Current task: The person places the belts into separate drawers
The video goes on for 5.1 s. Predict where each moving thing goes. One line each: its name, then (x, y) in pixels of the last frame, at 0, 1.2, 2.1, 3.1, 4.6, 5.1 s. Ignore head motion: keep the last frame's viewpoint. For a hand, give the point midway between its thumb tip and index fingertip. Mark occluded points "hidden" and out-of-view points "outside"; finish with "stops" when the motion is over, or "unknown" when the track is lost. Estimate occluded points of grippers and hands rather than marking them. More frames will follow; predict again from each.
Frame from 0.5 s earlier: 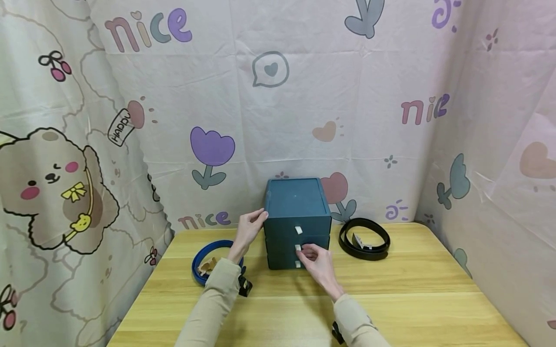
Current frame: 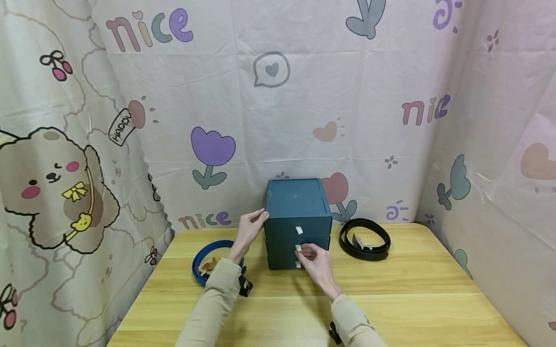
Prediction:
teal middle drawer with white pull tab: (294, 245) (293, 248) (295, 253) (297, 256) (299, 265) (300, 268)
right hand: (291, 253) (292, 256) (292, 263) (295, 271) (296, 289) (298, 295)

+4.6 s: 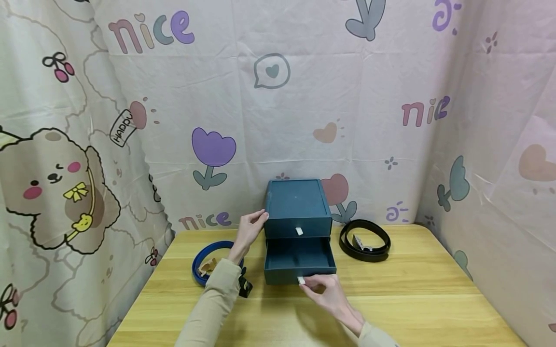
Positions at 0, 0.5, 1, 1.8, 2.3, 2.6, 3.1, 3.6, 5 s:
right hand: (296, 290) (298, 296) (299, 301) (299, 305) (298, 305) (299, 305) (300, 299) (315, 273) (364, 247)

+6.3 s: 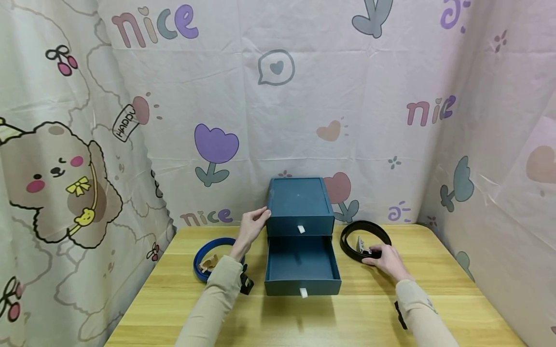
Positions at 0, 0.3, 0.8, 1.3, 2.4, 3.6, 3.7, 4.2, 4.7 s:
right hand: (362, 257) (359, 257) (356, 260) (360, 259) (357, 261) (366, 264) (367, 263) (370, 261) (374, 259)

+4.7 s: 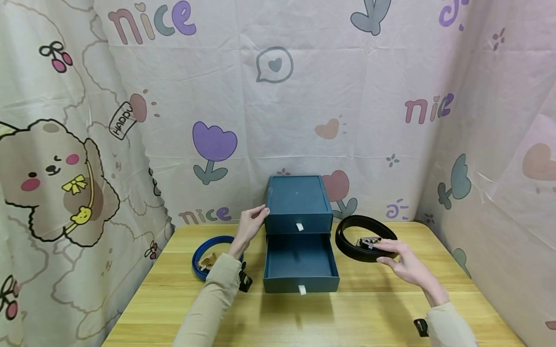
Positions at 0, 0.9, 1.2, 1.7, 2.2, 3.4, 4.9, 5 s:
coiled black belt with silver buckle: (366, 239) (354, 249) (346, 254) (331, 256) (316, 258) (301, 255) stops
right hand: (372, 257) (363, 267) (356, 271) (341, 272) (324, 273) (305, 262) (306, 270) (305, 271)

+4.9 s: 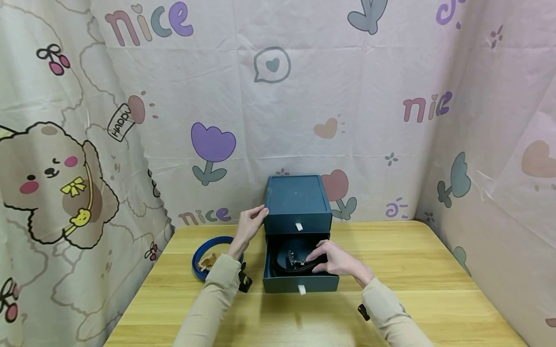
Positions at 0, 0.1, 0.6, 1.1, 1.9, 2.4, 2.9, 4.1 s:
right hand: (305, 270) (305, 270) (305, 271) (306, 275) (303, 274) (310, 261) (315, 264) (296, 301)

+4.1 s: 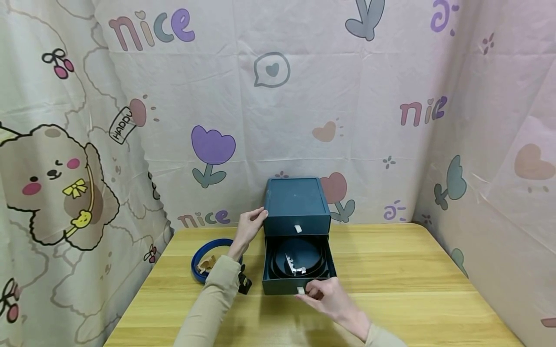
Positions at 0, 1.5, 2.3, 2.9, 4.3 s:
teal middle drawer with white pull tab: (297, 281) (297, 280) (297, 275) (296, 270) (297, 259)
right hand: (296, 301) (295, 298) (293, 290) (294, 284) (293, 272)

